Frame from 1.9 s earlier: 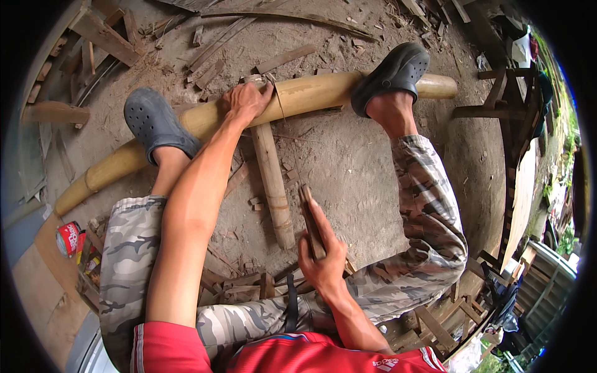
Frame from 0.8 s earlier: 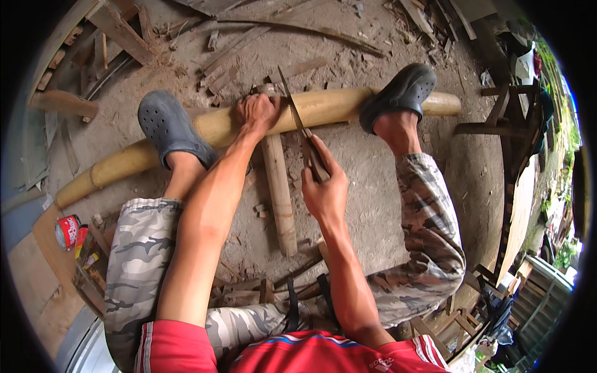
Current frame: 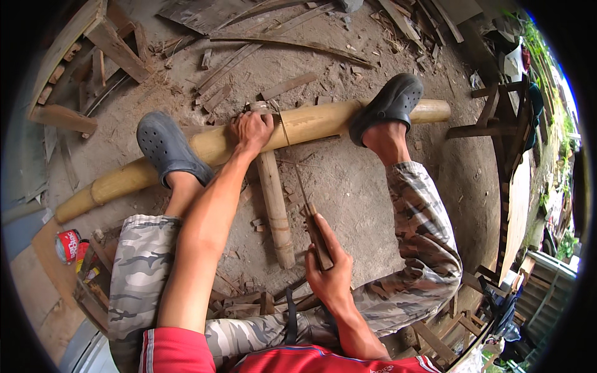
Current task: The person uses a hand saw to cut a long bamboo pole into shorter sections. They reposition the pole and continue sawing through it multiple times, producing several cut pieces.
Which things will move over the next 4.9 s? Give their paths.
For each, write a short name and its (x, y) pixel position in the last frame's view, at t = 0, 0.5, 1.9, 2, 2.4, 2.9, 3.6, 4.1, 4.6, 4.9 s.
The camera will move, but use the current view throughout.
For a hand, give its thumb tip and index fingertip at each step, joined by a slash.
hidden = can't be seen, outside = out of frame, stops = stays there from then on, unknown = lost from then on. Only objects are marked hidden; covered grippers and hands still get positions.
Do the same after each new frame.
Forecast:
hand saw with wooden handle: (309, 205) (311, 210) (302, 199) (308, 204) (310, 220) (311, 219) (298, 139) (292, 132) (298, 132) (298, 180)
right hand: (311, 248)/(316, 212) (310, 246)/(316, 209) (304, 229)/(309, 192) (307, 238)/(314, 199) (313, 250)/(315, 216) (311, 249)/(316, 214) (299, 182)/(305, 151) (294, 167)/(298, 137) (301, 164)/(307, 134) (299, 217)/(307, 187)

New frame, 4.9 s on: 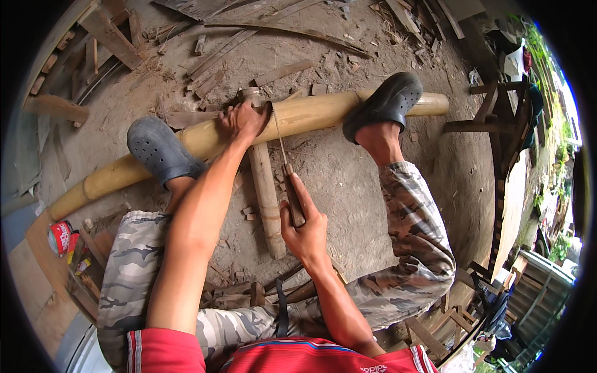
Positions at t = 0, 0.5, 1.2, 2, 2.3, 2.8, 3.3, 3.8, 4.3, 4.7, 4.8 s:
hand saw with wooden handle: (287, 168) (282, 129) (300, 198) (300, 206) (285, 143) (296, 182) (308, 205) (297, 192) (287, 159) (307, 195) (309, 178)
left hand: (268, 105)/(250, 104) (266, 105)/(248, 106) (258, 106)/(240, 107) (252, 108)/(243, 114) (256, 109)/(246, 112) (256, 110)/(245, 109) (264, 109)/(251, 108) (256, 108)/(249, 112) (260, 104)/(249, 111) (254, 101)/(247, 110) (255, 102)/(248, 110)
right hand: (287, 206)/(296, 176) (279, 173)/(293, 138) (295, 246)/(311, 199) (295, 231)/(306, 185) (290, 186)/(295, 151) (300, 215)/(303, 175) (308, 242)/(314, 201) (301, 227)/(306, 189) (294, 207)/(298, 171) (309, 238)/(320, 203) (310, 223)/(321, 188)

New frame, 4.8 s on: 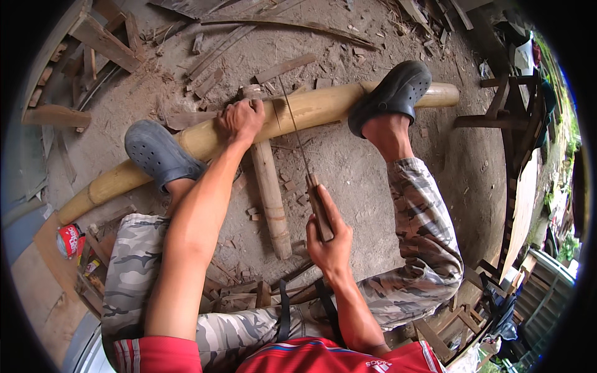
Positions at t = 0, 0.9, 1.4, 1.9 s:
hand saw with wooden handle: (312, 178) (320, 200) (309, 224) (298, 172)
left hand: (257, 98)/(250, 106) (269, 115)/(255, 97) (270, 99)/(254, 98) (261, 102)/(248, 92)
right hand: (313, 225)/(324, 189) (319, 238)/(333, 209) (309, 260)/(320, 230) (300, 217)/(309, 176)

